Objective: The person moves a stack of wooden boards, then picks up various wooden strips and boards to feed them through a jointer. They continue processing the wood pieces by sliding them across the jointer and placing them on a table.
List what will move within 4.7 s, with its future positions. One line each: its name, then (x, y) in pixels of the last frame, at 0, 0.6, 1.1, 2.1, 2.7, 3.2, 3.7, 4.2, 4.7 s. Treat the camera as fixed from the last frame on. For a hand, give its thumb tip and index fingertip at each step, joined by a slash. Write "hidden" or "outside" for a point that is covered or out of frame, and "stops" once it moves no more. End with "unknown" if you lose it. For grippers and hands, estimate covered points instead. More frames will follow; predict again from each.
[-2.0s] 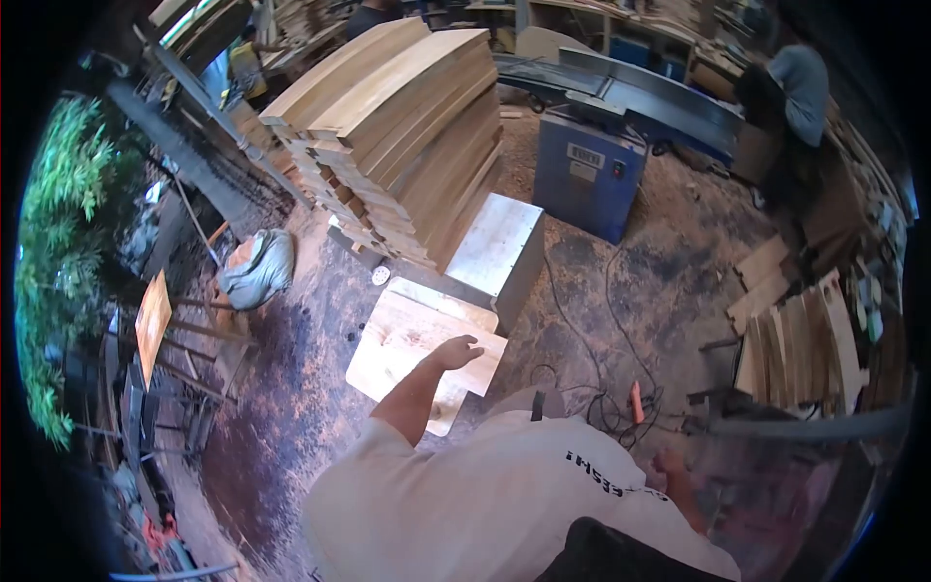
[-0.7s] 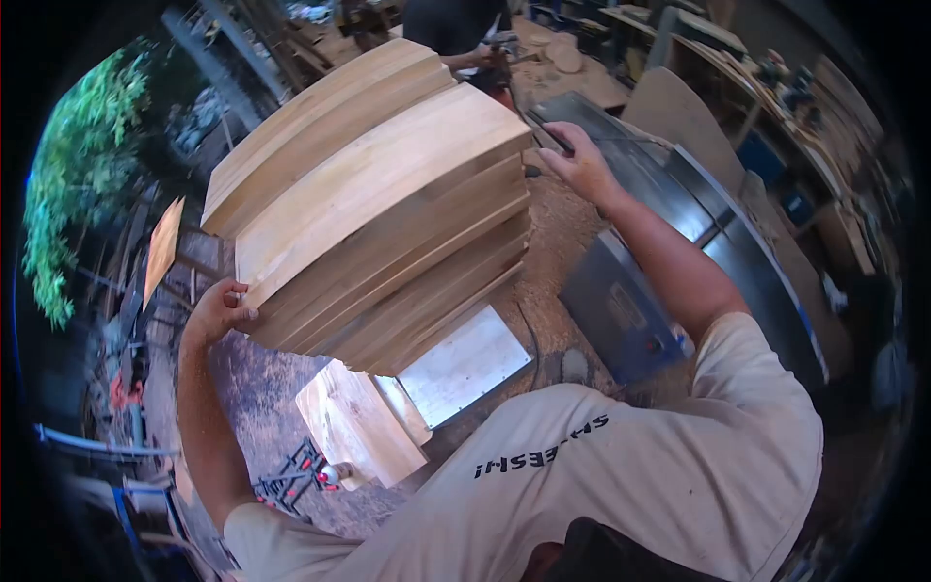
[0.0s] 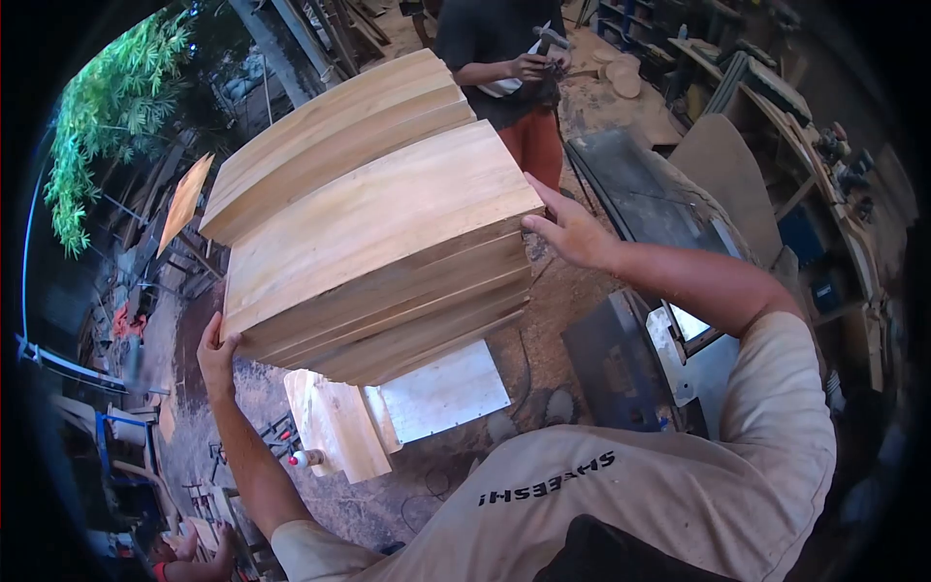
long narrow wooden strip: (386, 258) (355, 269) (346, 279) (388, 298) (373, 277) (367, 256) (367, 248) (370, 245) (383, 202)
left hand: (237, 333)/(220, 314) (236, 341)/(220, 318) (238, 341)/(228, 321) (234, 350)/(225, 344) (236, 343)/(225, 327) (223, 321)/(227, 308) (226, 318)/(226, 309) (229, 325)/(228, 315) (389, 458)/(382, 450)
right hand: (526, 219)/(527, 173) (533, 220)/(528, 196) (526, 219)/(526, 193) (566, 235)/(535, 199) (534, 217)/(536, 191) (530, 199)/(525, 192) (518, 184)/(509, 182) (522, 186)/(508, 189) (529, 150)/(515, 161)

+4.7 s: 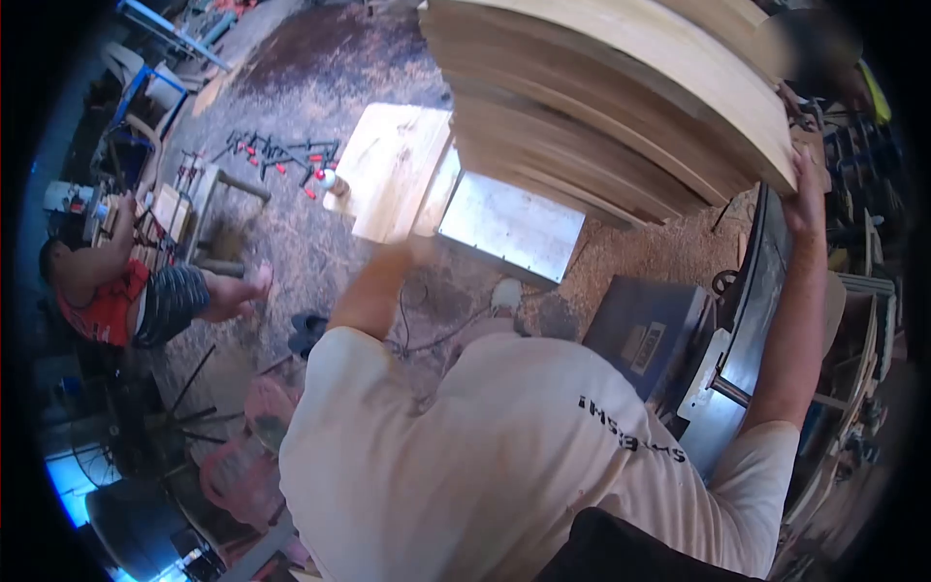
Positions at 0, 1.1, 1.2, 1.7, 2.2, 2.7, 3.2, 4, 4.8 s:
long narrow wooden strip: (662, 51) outside stops
tall stack of wooden boards: (611, 102) (611, 102) (611, 102) (570, 158) (572, 154) (585, 126) (604, 73) (596, 89) (611, 110)
metal-topped box stand: (511, 228) (511, 228) (511, 228) (515, 224) (515, 226) (517, 225) (519, 226) (524, 227) (545, 239)
left hand: (426, 235)/(422, 225) (458, 307)/(451, 304) (457, 311)/(448, 307) (465, 219)/(444, 220) (465, 218)/(443, 221) (465, 219)/(442, 217) (466, 219)/(448, 222) (478, 224)/(456, 228) (497, 247)/(481, 247)
right hand: (803, 150)/(782, 143) (584, 279)/(584, 288) (572, 274)/(571, 281) (560, 258)/(560, 262) (561, 258)/(559, 262) (564, 261)/(561, 267) (560, 248)/(565, 265) (565, 240)/(568, 259) (590, 261)/(588, 268)

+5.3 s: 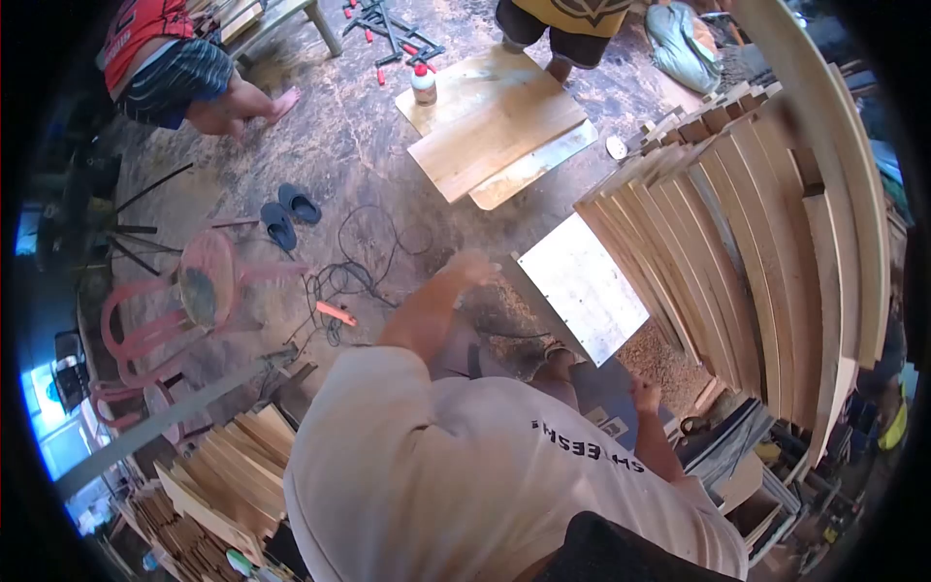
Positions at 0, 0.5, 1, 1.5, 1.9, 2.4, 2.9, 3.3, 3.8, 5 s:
long narrow wooden strip: (842, 170) (842, 170) (842, 170) (842, 170) (842, 170) (843, 222) (830, 207) (842, 250) (842, 266) (844, 271)
left hand: (492, 273)/(490, 266) (369, 303)/(373, 296) (516, 288)/(525, 264) (630, 102)/(659, 77) unknown
right hand: (634, 376)/(630, 383) (617, 398)/(625, 384) (737, 476)/(745, 461) (837, 428)/(829, 430) (836, 421)/(828, 424) (837, 420)/(828, 419) (835, 431)/(833, 424) (834, 437)/(832, 426) (833, 450)/(831, 428) (846, 449)/(848, 433)

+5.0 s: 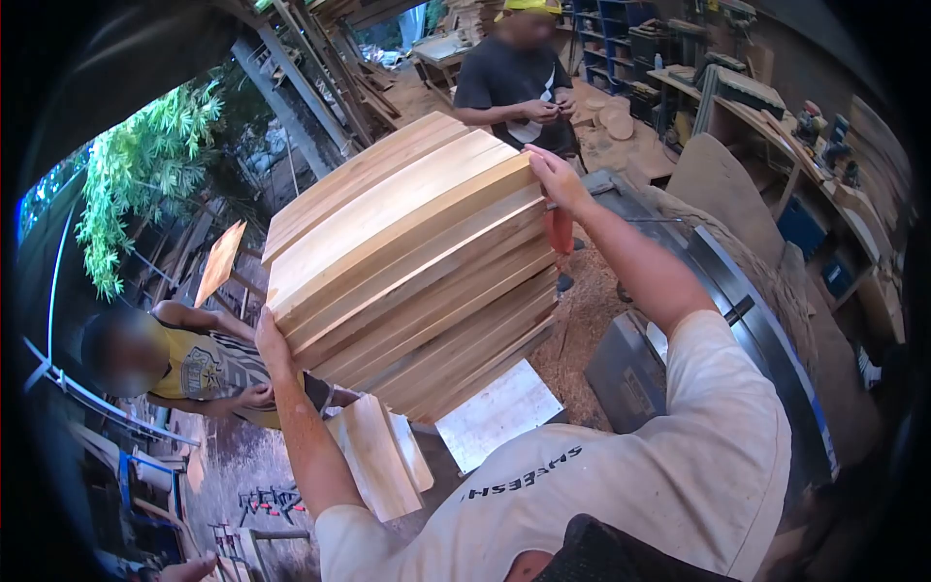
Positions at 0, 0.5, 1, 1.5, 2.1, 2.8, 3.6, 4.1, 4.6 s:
long narrow wooden strip: (399, 228) (394, 230) (397, 231) (397, 229) (396, 231) (397, 228) (395, 230) (409, 223) (420, 207)
left hand: (264, 310)/(272, 309) (260, 312)/(275, 309) (260, 314)/(274, 309) (259, 314)/(273, 310) (259, 315)/(273, 311) (260, 315)/(271, 310) (260, 313)/(269, 308) (265, 305)/(275, 301) (273, 282)/(286, 279)
right hand: (532, 158)/(528, 153) (522, 159)/(521, 151) (522, 161)/(522, 151) (523, 160)/(521, 150) (524, 162)/(522, 152) (523, 162)/(522, 151) (525, 162)/(525, 151) (505, 434)/(471, 419) (502, 521)/(471, 511)

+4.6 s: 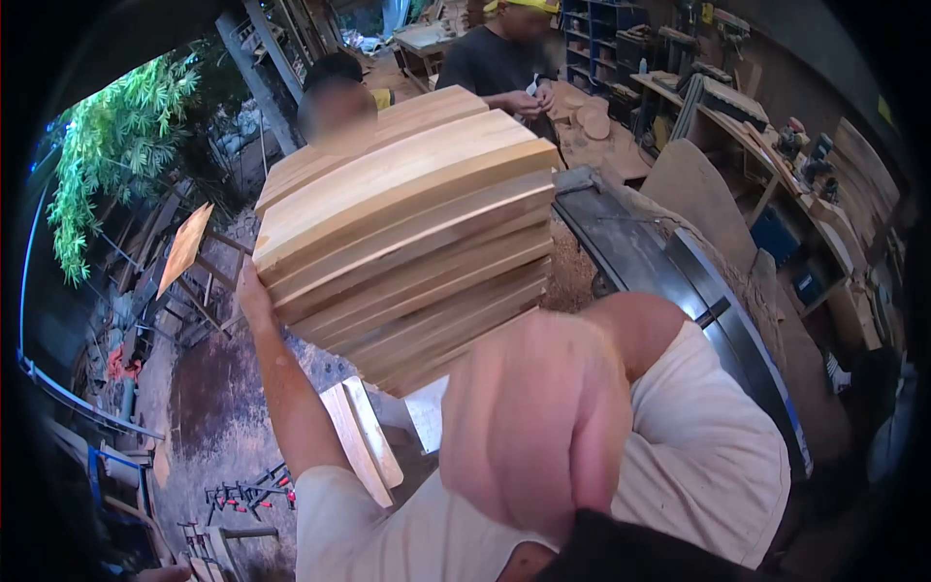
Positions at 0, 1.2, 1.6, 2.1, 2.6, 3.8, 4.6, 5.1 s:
long narrow wooden strip: (403, 192) (396, 195) (403, 227) (446, 299) (643, 435) (757, 405) (761, 402) (756, 396)
left hand: (247, 265)/(259, 262) (249, 266)/(259, 263) (244, 285)/(245, 279) (253, 304)/(248, 280) (525, 362)/(528, 350) (762, 405)/(759, 397) (751, 367)/(743, 338) (758, 408)/(757, 404)
right hand: (623, 521)/(559, 519) (539, 140)/(532, 146) (574, 191)/(577, 171) (702, 372)/(727, 347) (735, 500)/(740, 489) (789, 472)/(782, 477) (763, 469)/(783, 451) (777, 470)/(795, 456)

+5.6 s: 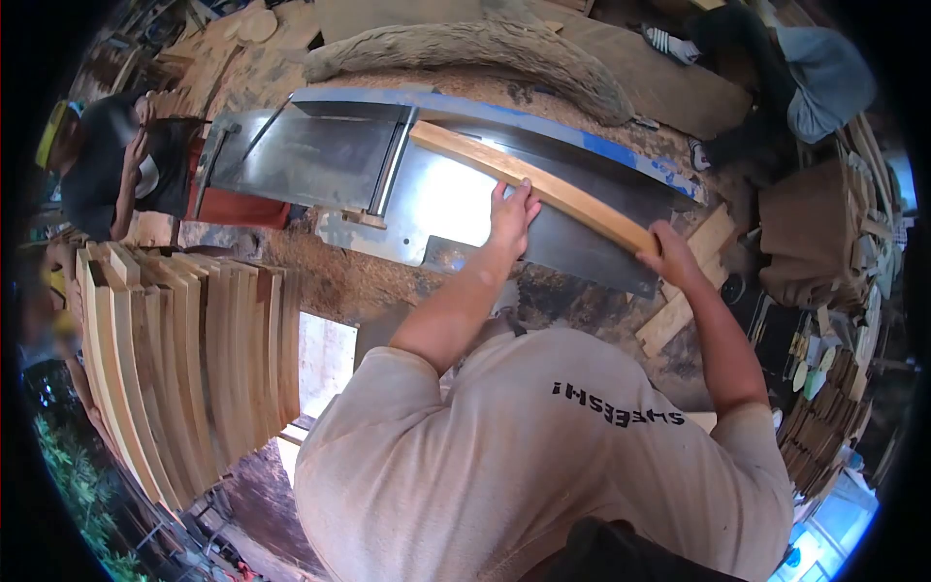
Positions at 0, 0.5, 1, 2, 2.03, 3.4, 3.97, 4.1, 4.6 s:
long narrow wooden strip: (541, 183) (564, 225) (579, 309) (564, 172) (561, 172) (562, 162) stops
left hand: (527, 184)/(517, 180) (574, 243)/(545, 219) (532, 356)/(615, 335) (544, 176)/(542, 190) (539, 172)/(538, 189) (531, 158)/(534, 176) (581, 222)/(573, 226) (616, 287)/(606, 285) (616, 364)/(617, 352)
right hand: (642, 256)/(650, 234) (658, 335)/(655, 315) (696, 384)/(703, 371) (683, 225)/(688, 220) (682, 221)/(687, 218) (623, 235)/(632, 202) (662, 338)/(686, 308) (682, 409)/(698, 380) (703, 470)/(713, 447)

